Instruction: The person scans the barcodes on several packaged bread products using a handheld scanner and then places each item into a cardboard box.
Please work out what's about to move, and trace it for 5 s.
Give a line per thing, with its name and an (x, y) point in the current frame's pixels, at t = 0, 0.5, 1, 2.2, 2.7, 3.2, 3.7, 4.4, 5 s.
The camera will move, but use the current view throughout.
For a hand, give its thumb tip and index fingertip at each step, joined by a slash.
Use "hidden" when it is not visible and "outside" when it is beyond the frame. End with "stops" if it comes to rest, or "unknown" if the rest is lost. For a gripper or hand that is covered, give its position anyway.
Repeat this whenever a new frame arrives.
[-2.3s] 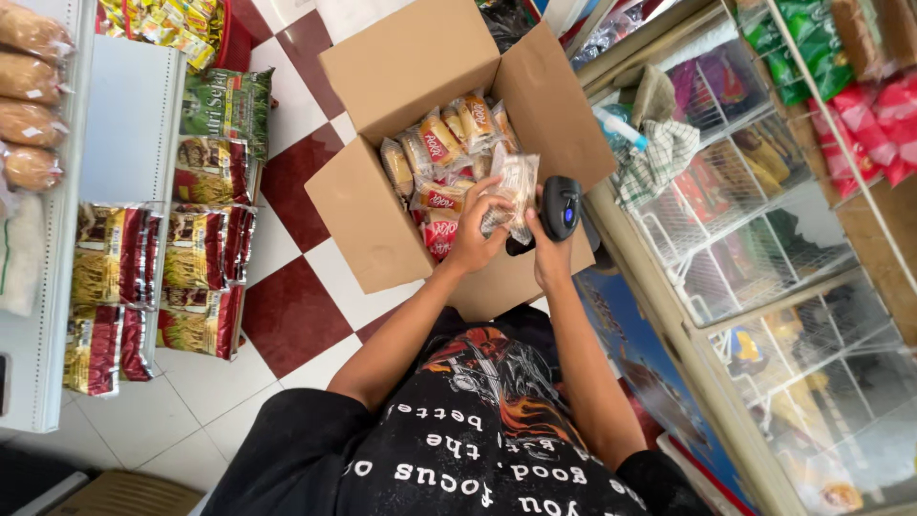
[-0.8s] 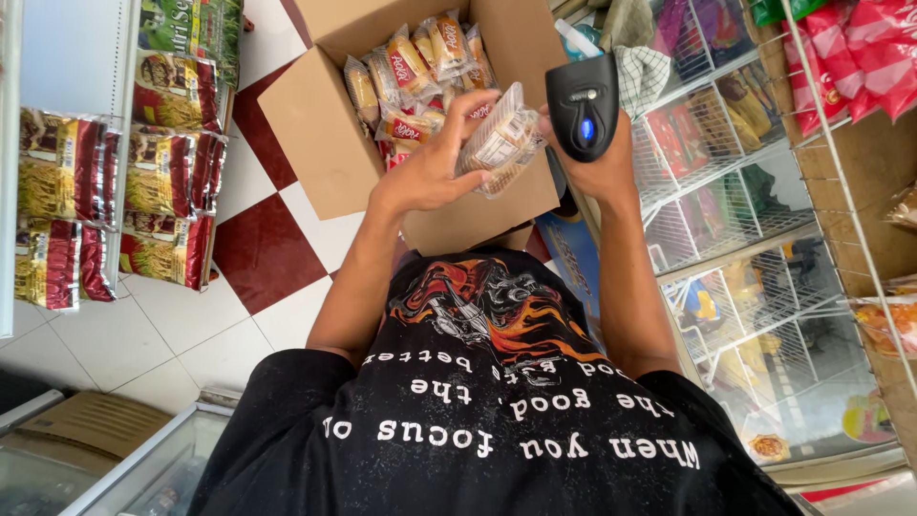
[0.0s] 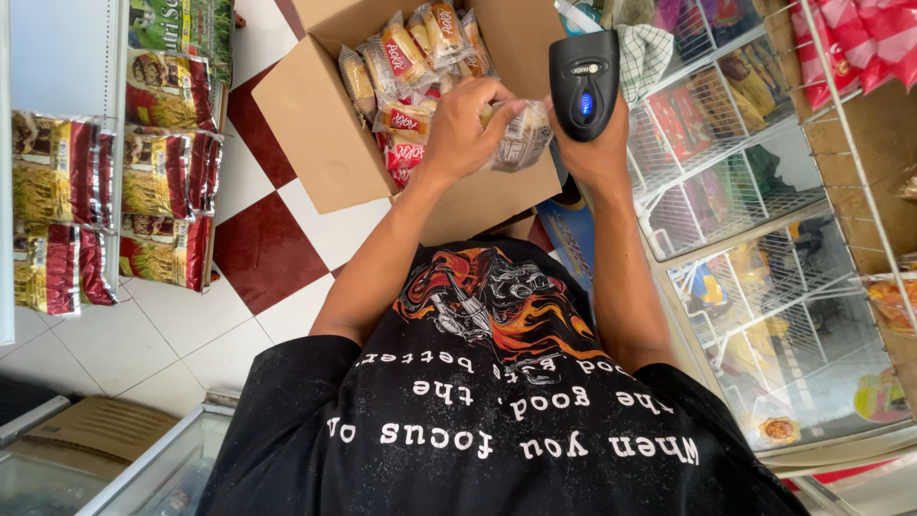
black handheld barcode scanner: (585, 86) (545, 118) (536, 124) (722, 122) outside hidden hidden outside (523, 131)
wrapped Aoka bread with red label: (519, 135) (503, 71) (517, 54) (628, 85) outside hidden hidden hidden hidden
left hand: (520, 105)/(511, 106) (467, 73)/(469, 79) (469, 77)/(473, 82) (543, 84)/(543, 81) outside unknown
right hand: (549, 101)/(566, 87) (513, 136)/(516, 136) (503, 153)/(508, 146) (683, 123)/(692, 96) outside unknown

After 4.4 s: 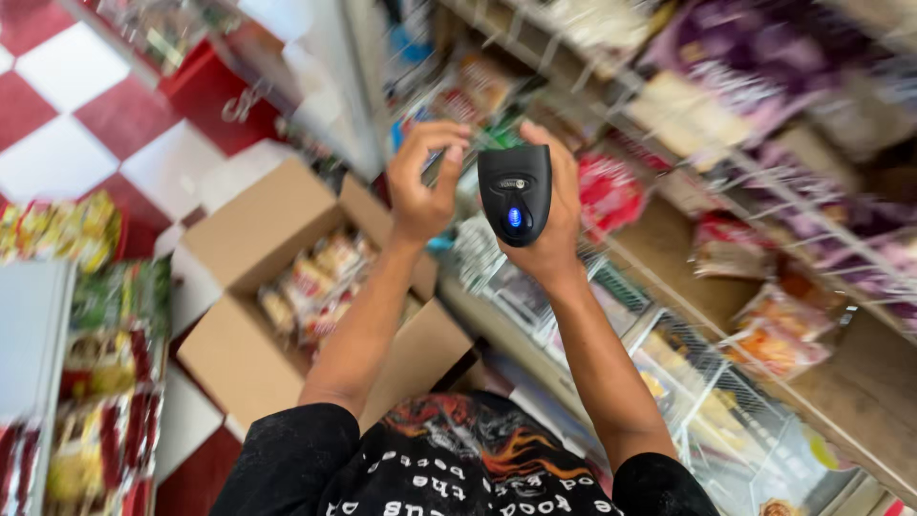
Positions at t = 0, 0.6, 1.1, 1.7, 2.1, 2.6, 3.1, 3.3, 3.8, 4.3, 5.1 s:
black handheld barcode scanner: (514, 193) (400, 329) (410, 332) (411, 320) (408, 295) (433, 284) (463, 274) (470, 276) (473, 269) (464, 278) (449, 326)
wrapped Aoka bread with red label: (303, 329) (303, 329) (317, 317) (318, 283) (323, 270) (338, 266) (366, 267) (380, 272) (411, 282) (403, 265) (414, 251)
left hand: (457, 145)/(460, 144) (361, 364)/(348, 354) (355, 345)/(355, 321) (340, 329)/(341, 330) (360, 320)/(343, 316) (381, 319)/(372, 285) (398, 322)/(392, 275) (409, 305)/(407, 299) (431, 307)/(423, 311) (405, 295)/(408, 302) (414, 282)/(416, 288)
right hand: (483, 191)/(504, 158) (382, 342)/(395, 332) (393, 335)/(393, 330) (392, 327)/(389, 324) (379, 313)/(395, 296) (405, 309)/(417, 298) (434, 296)/(445, 282) (438, 297)/(448, 285) (449, 294)/(455, 284) (446, 295)/(463, 279) (426, 346)/(438, 353)

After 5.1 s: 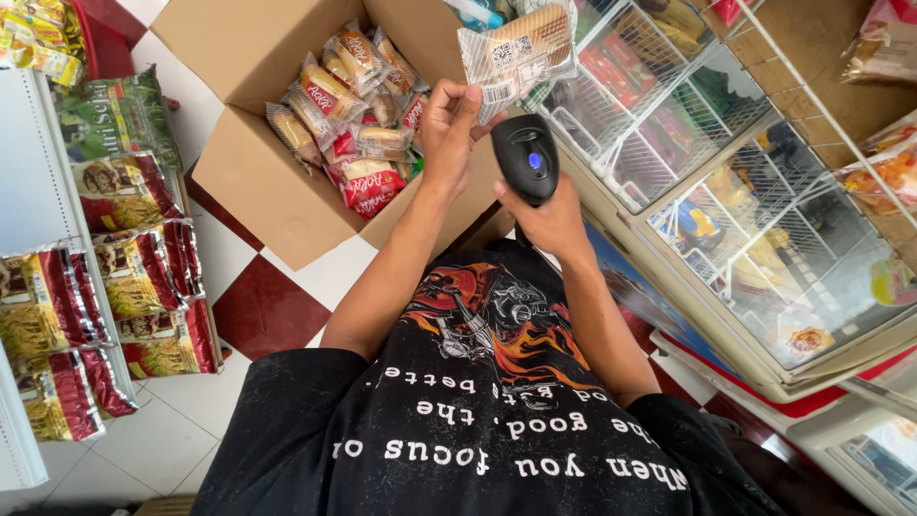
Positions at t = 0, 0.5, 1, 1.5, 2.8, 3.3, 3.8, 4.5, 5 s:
black handheld barcode scanner: (526, 158) (522, 162) (651, 91) (860, 5) hidden hidden (456, 102) (436, 162) (433, 161)
wrapped Aoka bread with red label: (519, 54) (521, 61) (565, 88) outside hidden hidden hidden hidden hidden
wrapped Aoka bread with orange label: (380, 140) (380, 140) (380, 140) (380, 140) (380, 140) (380, 140) (380, 140) (380, 140) (362, 146)
left hand: (473, 90)/(475, 100) (474, 96)/(477, 103) (535, 160)/(531, 161) (665, 123)/(695, 87) unknown
right hand: (496, 187)/(510, 195) (491, 193)/(511, 193) (615, 103)/(631, 65) (728, 35)/outside unknown

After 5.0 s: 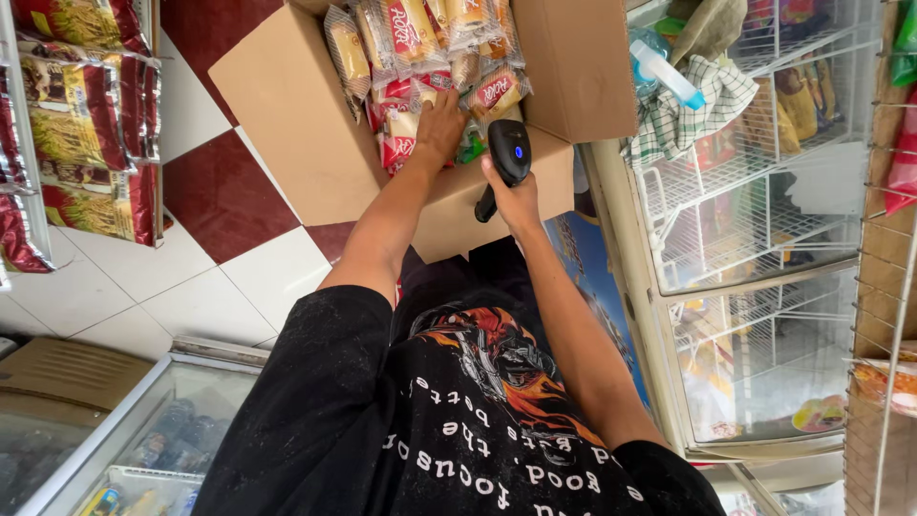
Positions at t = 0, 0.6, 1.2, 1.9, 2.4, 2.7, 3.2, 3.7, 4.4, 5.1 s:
black handheld barcode scanner: (509, 153) (539, 150) (578, 149) (649, 188) (718, 227) (725, 230) (713, 245) (663, 253) (900, 301) outside
wrapped Aoka bread with orange label: (437, 97) (466, 140) (505, 130) (593, 173) (679, 215) (716, 221) (701, 167) (691, 142) (895, 381) hidden
left hand: (453, 129)/(464, 119) (444, 105)/(436, 122) (504, 137)/(454, 76) (577, 187)/(561, 124) (621, 226)/(611, 146) (634, 232)/(635, 146) (644, 191)/(628, 100) (644, 162)/(633, 87) (744, 221)/(845, 244) outside
right hand: (484, 164)/(487, 160) (512, 157)/(511, 151) (530, 158)/(561, 136) (592, 191)/(610, 180) (657, 215)/(694, 198) (666, 220)/(702, 206) (653, 260)/(671, 233) (596, 275)/(623, 245) (822, 277)/(879, 270) outside

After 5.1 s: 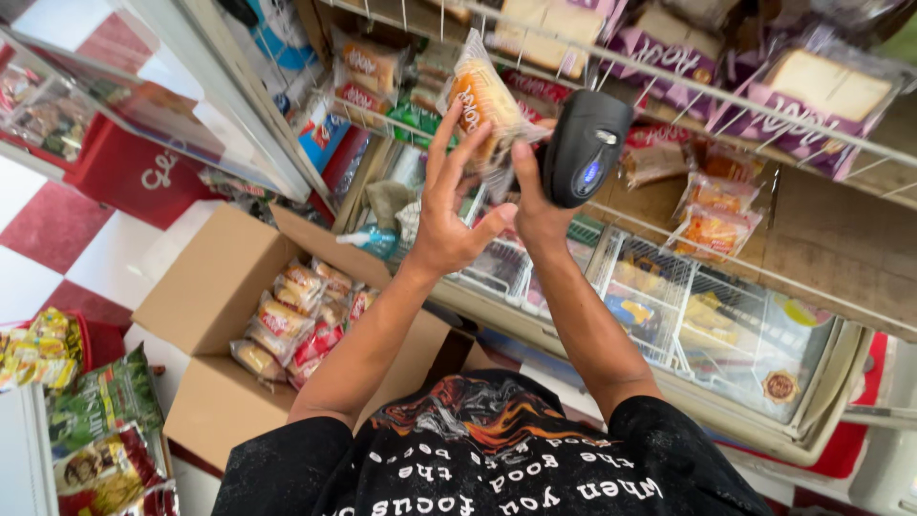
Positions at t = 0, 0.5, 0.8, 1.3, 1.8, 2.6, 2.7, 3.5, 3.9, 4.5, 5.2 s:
black handheld barcode scanner: (586, 148) (705, 32) outside outside outside (399, 295) (392, 325) (381, 352) (380, 348) (376, 319) (420, 329)
wrapped Aoka bread with orange label: (487, 107) outside outside outside outside hidden hidden hidden hidden hidden hidden
wrapped yellow Aoka bread with red label: (278, 321) (278, 321) (278, 321) (278, 321) (278, 321) (278, 321) (278, 321) (278, 321) (256, 337) (274, 306) (308, 338)
left hand: (513, 210)/(483, 123) (553, 58)/outside outside outside outside (375, 305)/(376, 300) (361, 350)/(363, 344) (315, 363)/(325, 367) (313, 371)/(310, 374) (359, 374)/(351, 373) (390, 382)/(365, 340)
right hand: (521, 149)/(543, 133) (594, 64)/outside outside outside outside (383, 319)/(387, 304) (377, 347)/(384, 336) (370, 367)/(371, 361) (368, 361)/(368, 357) (356, 341)/(362, 324) (401, 355)/(407, 329)

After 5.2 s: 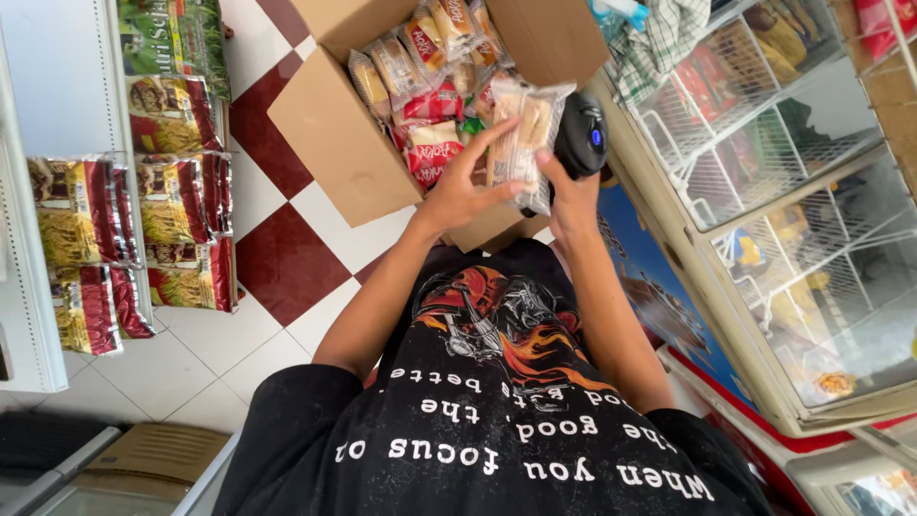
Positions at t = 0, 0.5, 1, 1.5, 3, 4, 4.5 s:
black handheld barcode scanner: (580, 136) (606, 158) (567, 181) (562, 190) hidden hidden hidden
wrapped yellow Aoka bread with red label: (523, 140) (535, 155) (488, 121) (505, 121) hidden hidden hidden
left hand: (521, 191)/(515, 121) (536, 191)/(543, 134) (513, 137)/(474, 92) (521, 137)/(483, 92) unknown
right hand: (540, 158)/(561, 124) (552, 184)/(575, 154) (528, 209)/(532, 194) (526, 214)/(523, 200) unknown

